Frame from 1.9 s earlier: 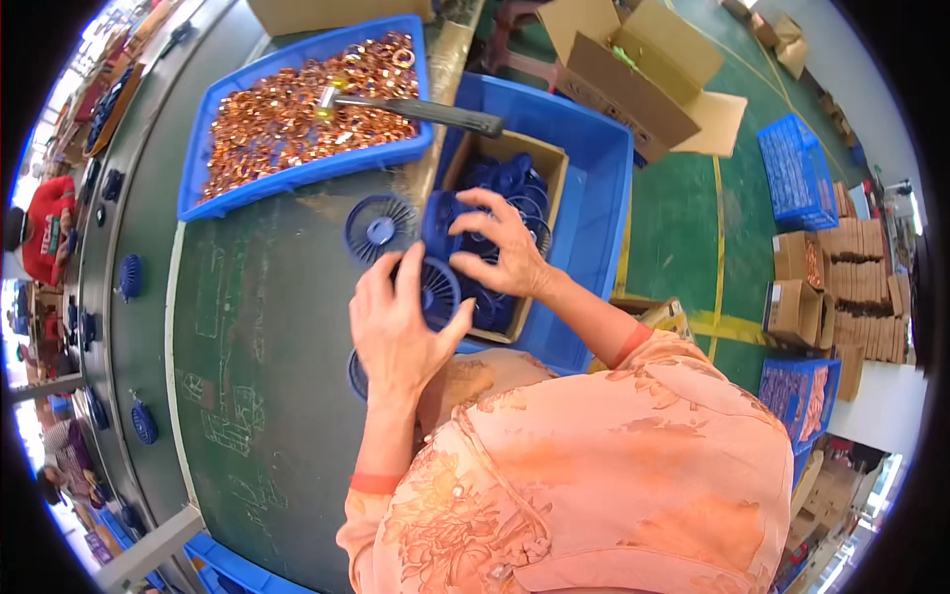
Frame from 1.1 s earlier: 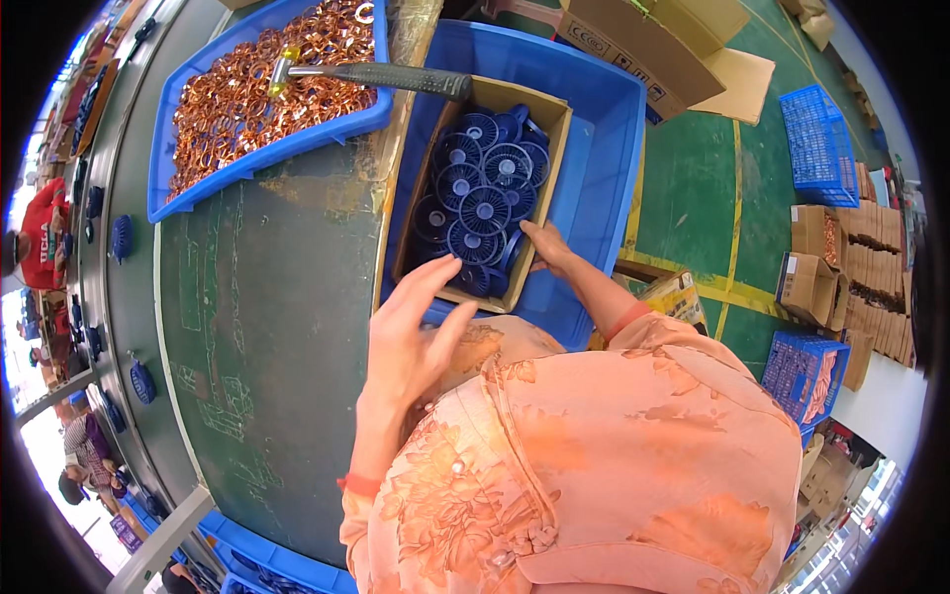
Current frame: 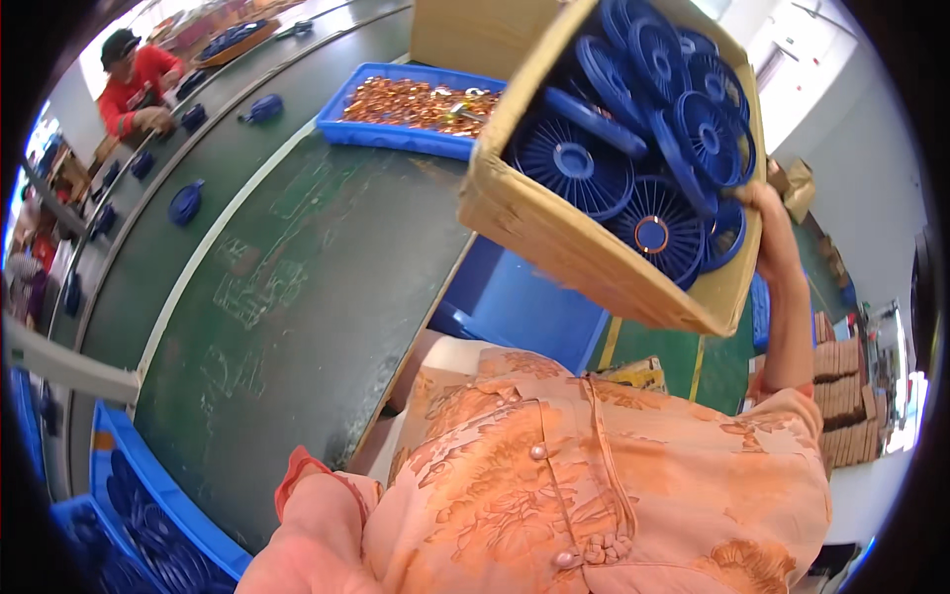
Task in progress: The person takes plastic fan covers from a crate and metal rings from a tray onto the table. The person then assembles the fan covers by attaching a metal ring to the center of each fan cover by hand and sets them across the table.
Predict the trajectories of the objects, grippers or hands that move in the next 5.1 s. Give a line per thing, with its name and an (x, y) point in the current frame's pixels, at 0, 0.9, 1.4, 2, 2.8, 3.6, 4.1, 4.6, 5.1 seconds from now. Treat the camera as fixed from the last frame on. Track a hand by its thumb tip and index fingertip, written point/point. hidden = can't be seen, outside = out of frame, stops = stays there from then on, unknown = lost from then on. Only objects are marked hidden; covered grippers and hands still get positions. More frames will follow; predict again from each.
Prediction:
cardboard box of fan covers: (623, 163) (174, 244) (195, 144) (159, 128) stops
handful of blue fan covers: hidden hidden hidden hidden hidden hidden (111, 530) (169, 428) (204, 409)
right hand: (737, 188)/(730, 189) (256, 153)/(265, 165) (204, 140)/(223, 144) (279, 233)/(275, 219) (285, 238)/(278, 227) (288, 236)/(281, 229) (281, 242)/(275, 235) (274, 247)/(271, 243) (279, 244)/(278, 242)

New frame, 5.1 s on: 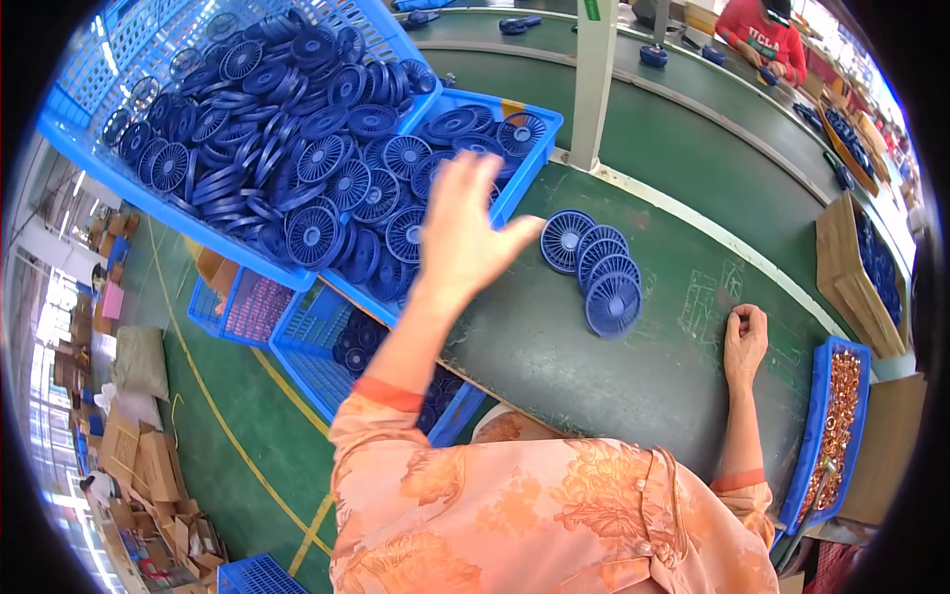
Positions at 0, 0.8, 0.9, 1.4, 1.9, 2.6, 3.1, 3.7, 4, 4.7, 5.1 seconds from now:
handful of blue fan covers: hidden hidden hidden hidden hidden hidden hidden (318, 143) (332, 157) (556, 288) (602, 286)
left hand: (533, 235)/(485, 157) (330, 175)/(333, 102) (334, 169)/(335, 101) (345, 167)/(326, 113) (333, 152)/(317, 109) (339, 157)/(326, 113) (338, 169)/(324, 133) (335, 169)/(322, 131) (332, 174)/(319, 136) (544, 302)/(515, 258) (570, 290)/(539, 241)

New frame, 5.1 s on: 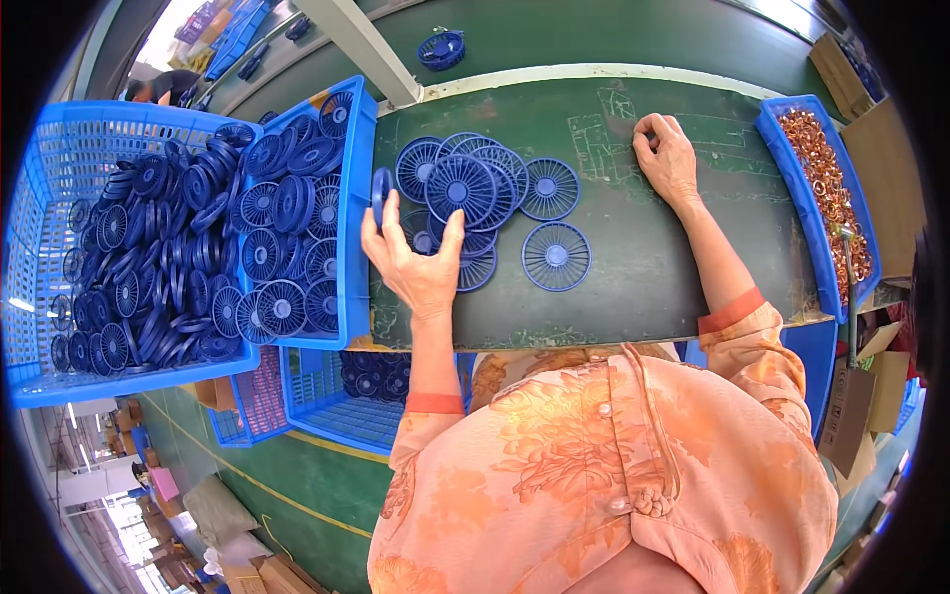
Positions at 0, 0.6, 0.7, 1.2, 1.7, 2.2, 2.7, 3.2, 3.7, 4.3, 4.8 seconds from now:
handful of copper rings: hidden hidden hidden hidden (814, 182) (844, 162) (625, 205) (640, 234) stops
blue fan cover: (382, 193) (648, 219) (624, 190) (520, 168) (626, 250) (617, 240) (595, 222) (587, 223) (592, 226) (603, 238) (624, 253)
copper ring: hidden hidden hidden hidden hidden hidden hidden hidden (687, 279) (689, 276) (659, 262)
left hand: (456, 215)/(395, 194) (623, 236)/(641, 216) (600, 206)/(608, 182) (495, 179)/(482, 151) (588, 254)/(578, 214) (585, 244)/(572, 203) (571, 228)/(548, 190) (563, 229)/(543, 192) (565, 232)/(545, 196) (573, 240)/(555, 201) (583, 242)/(592, 233)
right hand: (640, 134)/(642, 130) (658, 155)/(658, 152) (672, 177)/(673, 174) (818, 181)/(831, 175) (802, 155)/(814, 158) (829, 147)/(834, 155) (611, 217)/(616, 202) (689, 212)/(678, 198) (698, 251)/(698, 238) (686, 272)/(677, 260) (663, 268)/(653, 246)

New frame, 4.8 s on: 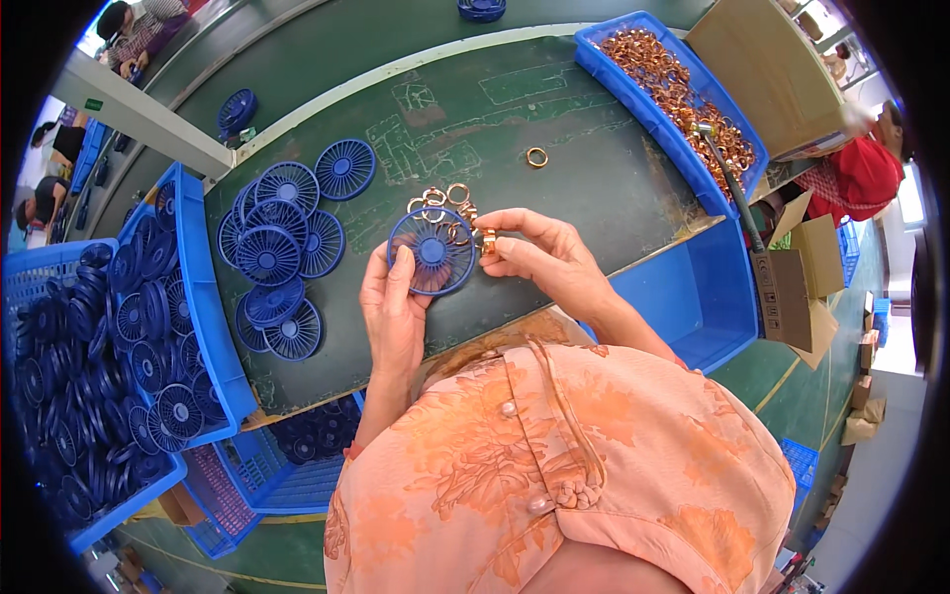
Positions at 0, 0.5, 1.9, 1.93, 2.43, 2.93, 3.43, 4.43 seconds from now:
blue fan cover: (432, 251) (445, 246) (513, 65) (509, 60) (521, 50) stops
blue fan cover: (346, 169) (346, 169) (346, 169) (346, 169) (346, 169) (388, 171) (438, 217) (447, 236)
copper ring: (487, 241) (448, 246) hidden hidden hidden hidden hidden hidden
copper ring: (536, 156) (536, 156) (538, 163) (540, 159) (578, 145) (536, 192) (485, 211) (448, 224)
left hand: (402, 251)/(411, 237) (419, 254)/(429, 238) (517, 86)/(514, 64) (518, 85)/(516, 61) (395, 166)/(357, 125) (396, 184)/(357, 146) (409, 213)/(419, 210) (419, 242)/(430, 221)
right hand: (494, 245)/(478, 226) (459, 257)/(451, 231) (534, 171)/(541, 168) (534, 170)/(540, 166) (578, 151)/(576, 136) (552, 192)/(535, 172) (492, 226)/(481, 199) (453, 241)/(453, 211)

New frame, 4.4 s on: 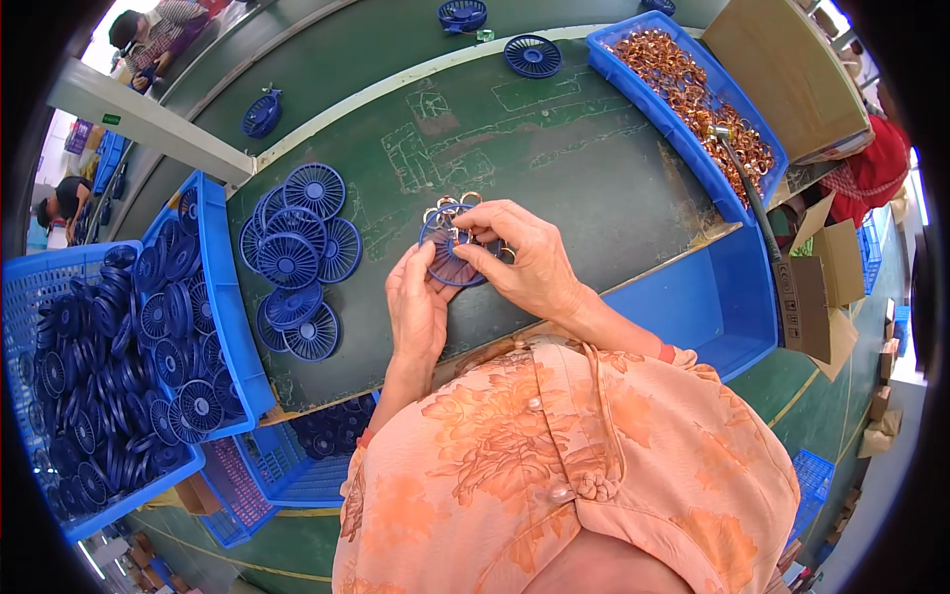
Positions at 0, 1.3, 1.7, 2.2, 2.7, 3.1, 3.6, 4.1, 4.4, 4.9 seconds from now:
blue fan cover: (457, 247) (472, 257) (439, 110) (470, 71) stops
blue fan cover: hidden hidden hidden hidden (303, 220) (416, 196) (441, 225) (454, 230) (451, 243) (395, 132)
copper ring: (471, 199) (471, 199) (472, 198) (516, 156) (526, 154) (507, 195) (450, 223) (456, 222) hidden hidden
left hand: (432, 251)/(444, 230) (457, 249)/(465, 239) (436, 124)/(434, 104) (486, 100)/(474, 66) (333, 206)/(315, 153) (402, 190)/(399, 183) (418, 230)/(429, 217) (437, 239)/(441, 217) (431, 239)/(442, 224) (407, 137)/(391, 125)
right hand: (465, 251)/(463, 221) (475, 272)/(467, 248) (496, 200)/(481, 197) (523, 159)/(520, 160) (527, 155)/(522, 148) (510, 195)/(498, 178) (458, 233)/(453, 206) (462, 236)/(460, 215) (460, 249)/(453, 233) (525, 235)/(512, 226)

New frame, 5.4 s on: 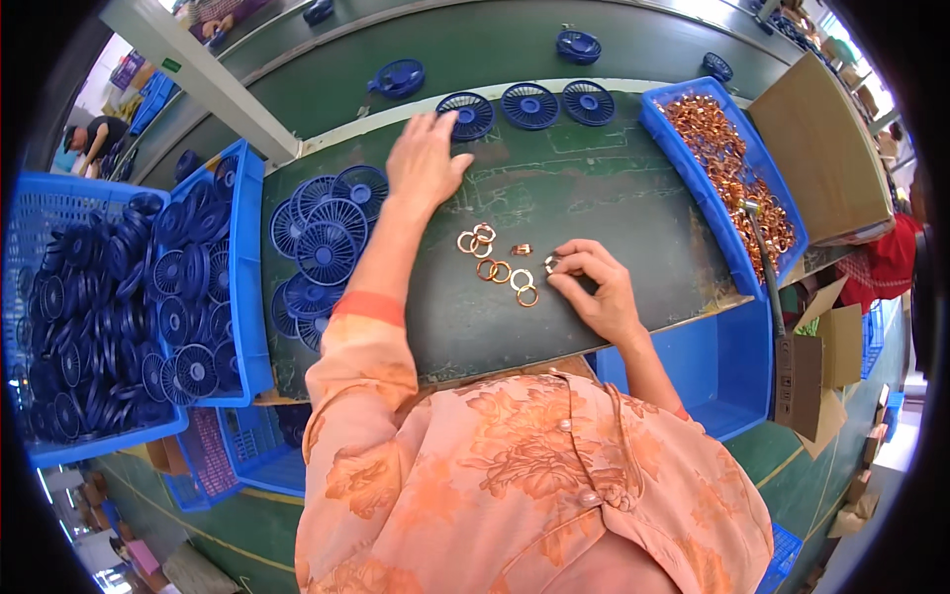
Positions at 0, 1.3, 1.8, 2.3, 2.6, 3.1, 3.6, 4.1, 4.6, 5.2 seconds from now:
blue fan cover: (361, 193) (467, 246) (473, 257) (434, 186) (419, 133) (404, 136) stops
blue fan cover: (325, 254) (325, 254) (325, 254) (325, 254) (325, 254) (325, 254) (338, 255) (455, 253) (470, 252) (492, 259)
copper ring: (552, 264) (481, 248) hidden hidden hidden hidden hidden hidden hidden hidden
copper ring: (521, 249) (521, 249) (521, 249) (521, 249) (521, 248) (551, 245) (509, 256) (492, 252) (494, 245) hidden
left hand: (459, 160)/(442, 115) (431, 235)/(464, 236) (443, 242)/(471, 247) (442, 188)/(433, 180) (417, 147)/(410, 137) (402, 205)/(371, 147) (343, 262)/(323, 242) (431, 244)/(443, 243) (446, 259)/(457, 245) (475, 268)/(481, 245)
right hand: (556, 280)/(558, 272) (485, 261)/(484, 234) (482, 267)/(479, 246) (529, 243)/(529, 212) (528, 261)/(527, 245) (540, 263)/(550, 256) (508, 268)/(497, 239) (497, 269)/(495, 239) (491, 263)/(495, 235) (495, 266)/(501, 248)

